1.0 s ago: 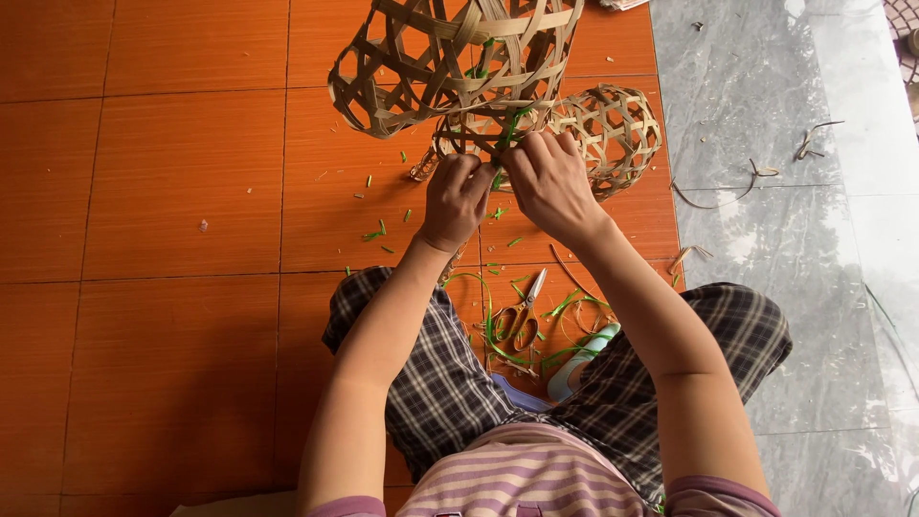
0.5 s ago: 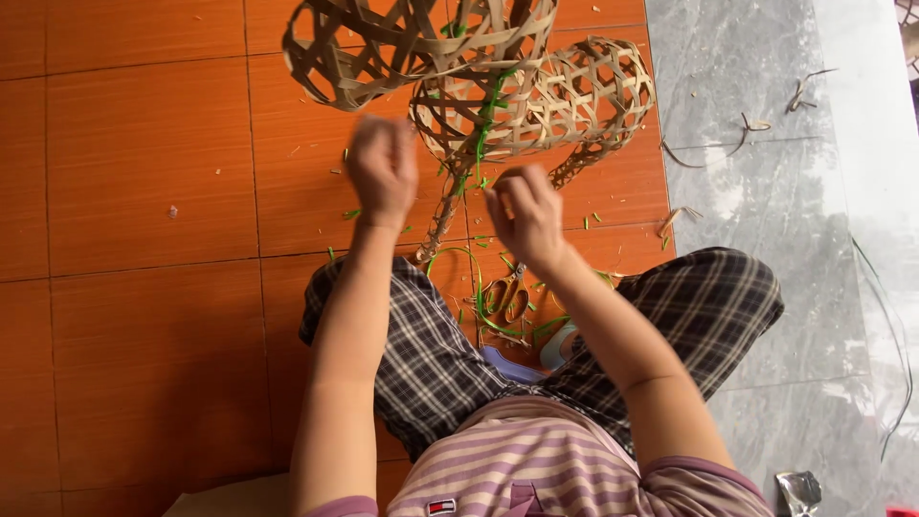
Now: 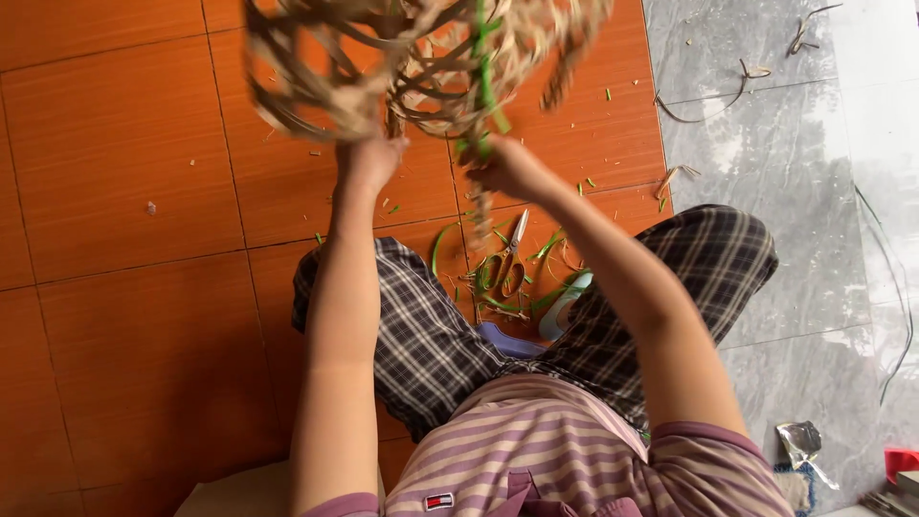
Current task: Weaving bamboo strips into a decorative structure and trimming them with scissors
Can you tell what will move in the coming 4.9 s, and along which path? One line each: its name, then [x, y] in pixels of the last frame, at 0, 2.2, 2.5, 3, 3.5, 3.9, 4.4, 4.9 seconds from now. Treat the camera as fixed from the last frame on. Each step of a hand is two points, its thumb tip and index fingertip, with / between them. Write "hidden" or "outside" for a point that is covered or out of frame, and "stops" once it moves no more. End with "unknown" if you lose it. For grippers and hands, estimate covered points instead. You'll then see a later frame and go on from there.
woven bamboo animal frame: [452, 50] [502, 47] [485, 50] [508, 56] [446, 58] [433, 66] [438, 103] [426, 140]
left hand: [412, 132]/[385, 118] [448, 119]/[436, 108] [437, 109]/[432, 100] [434, 120]/[435, 95] [491, 139]/[467, 122] [435, 155]/[428, 155] [412, 177]/[384, 160] [396, 178]/[381, 144]

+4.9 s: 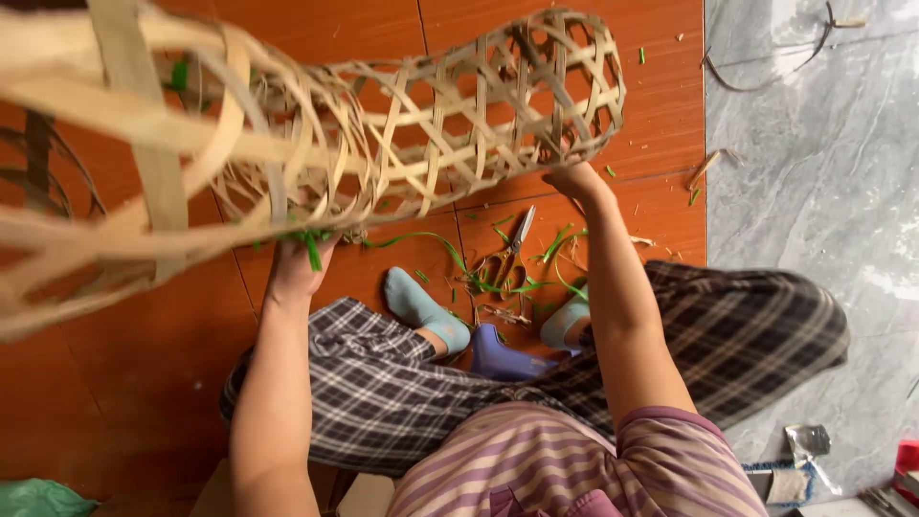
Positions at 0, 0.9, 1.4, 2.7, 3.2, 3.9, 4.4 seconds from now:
woven bamboo animal frame: [402, 136] [409, 127] [410, 102] [250, 137] [281, 214] [331, 220] [353, 211]
left hand: [356, 214]/[335, 173] [357, 211]/[341, 187] [335, 244]/[298, 210] [157, 233]/[180, 166] [243, 282]/[140, 201] [325, 239]/[275, 181] [303, 267]/[283, 158]
right hand: [558, 162]/[555, 162] [566, 89]/[563, 99] [516, 170]/[533, 142] [427, 276]/[408, 244] [374, 239]/[386, 123] [318, 323]/[354, 173] [410, 227]/[392, 123]

